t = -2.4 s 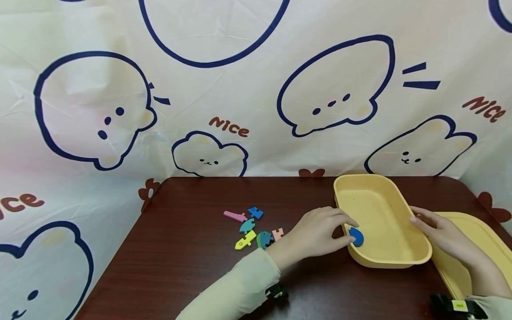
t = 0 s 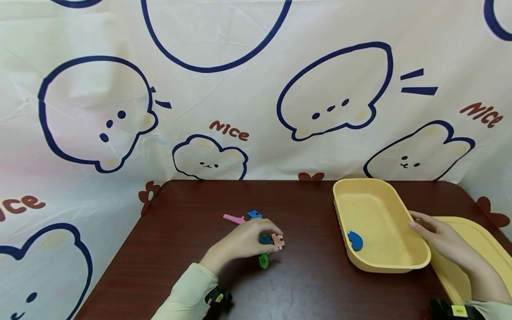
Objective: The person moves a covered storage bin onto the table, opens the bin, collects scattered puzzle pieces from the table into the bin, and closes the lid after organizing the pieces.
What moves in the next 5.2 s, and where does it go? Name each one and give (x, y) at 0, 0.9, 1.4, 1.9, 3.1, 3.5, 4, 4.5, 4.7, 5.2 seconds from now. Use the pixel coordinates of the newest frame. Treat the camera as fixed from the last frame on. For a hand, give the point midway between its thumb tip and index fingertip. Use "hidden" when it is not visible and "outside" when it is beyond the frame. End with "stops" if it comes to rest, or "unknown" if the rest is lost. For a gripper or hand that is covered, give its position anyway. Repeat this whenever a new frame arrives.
dark teal puzzle piece: (266, 240) (265, 243) (265, 242) (267, 241) (298, 234) (311, 228) (319, 221) (328, 219) (331, 219) (342, 221)
left hand: (276, 242) (267, 247) (267, 247) (269, 246) (300, 238) (312, 232) (321, 225) (331, 223) (334, 224) (346, 227)

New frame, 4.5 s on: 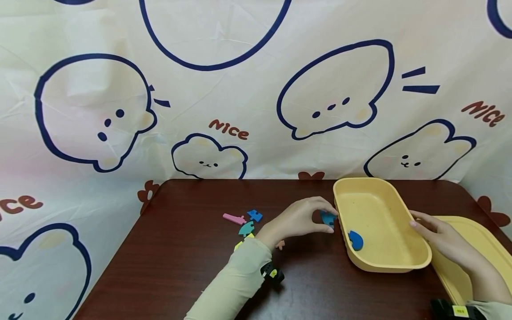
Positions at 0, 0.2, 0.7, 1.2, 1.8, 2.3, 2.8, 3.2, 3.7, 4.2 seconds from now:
dark teal puzzle piece: (328, 219) (331, 219) (342, 221) (355, 226) (365, 235) (369, 241) (371, 247) (370, 257) stops
left hand: (331, 223) (335, 224) (346, 227) (358, 233) (368, 242) (373, 249) (375, 250) (375, 250) (366, 243) (358, 244)

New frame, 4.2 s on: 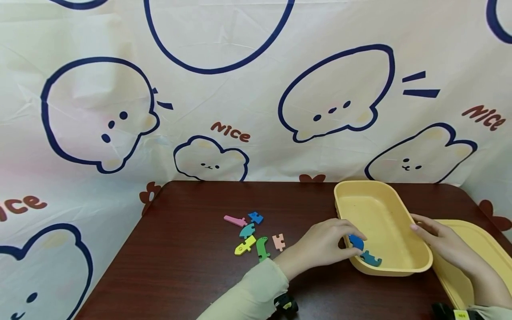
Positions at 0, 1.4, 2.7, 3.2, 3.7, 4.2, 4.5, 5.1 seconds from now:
left hand: (359, 247) (318, 248) (285, 246) (281, 243) (282, 243) (280, 245) (280, 242) (280, 240)

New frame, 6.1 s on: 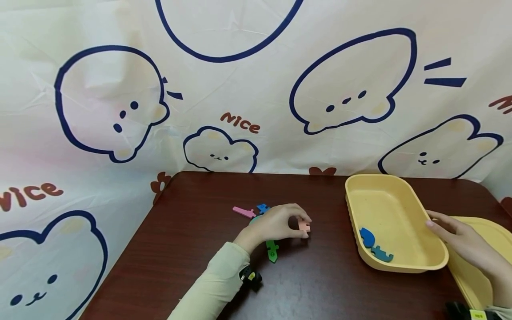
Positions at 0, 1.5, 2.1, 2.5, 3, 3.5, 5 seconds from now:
peach puzzle piece: (304, 228) (337, 219) (353, 218) (362, 221) (373, 225) (382, 229) (404, 242)
left hand: (305, 230) (339, 223) (354, 222) (363, 225) (373, 230) (383, 236) (408, 249)

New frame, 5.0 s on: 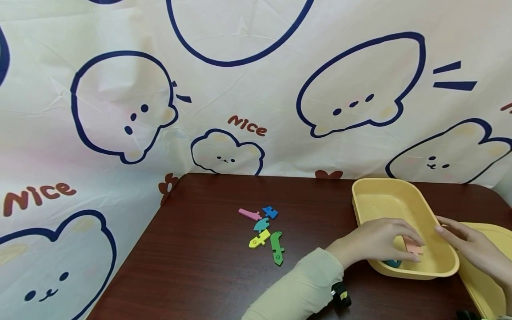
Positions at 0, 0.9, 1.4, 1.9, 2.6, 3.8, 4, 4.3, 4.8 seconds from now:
peach puzzle piece: (413, 247) (415, 252) (412, 264) stops
left hand: (417, 254) (417, 257) (419, 256) (416, 251) (394, 248) (351, 242) (345, 244) (334, 244) (315, 244)

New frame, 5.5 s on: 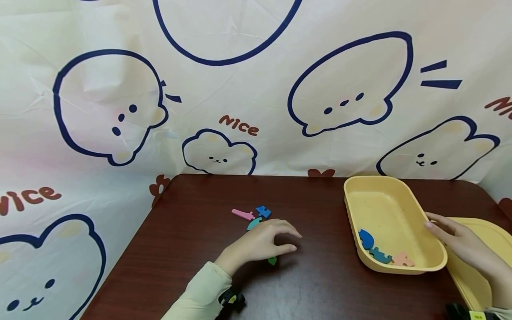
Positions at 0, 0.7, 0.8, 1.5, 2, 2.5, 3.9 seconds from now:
left hand: (294, 243) (282, 245) (280, 245) (274, 248) (273, 250) (274, 252) (268, 252)

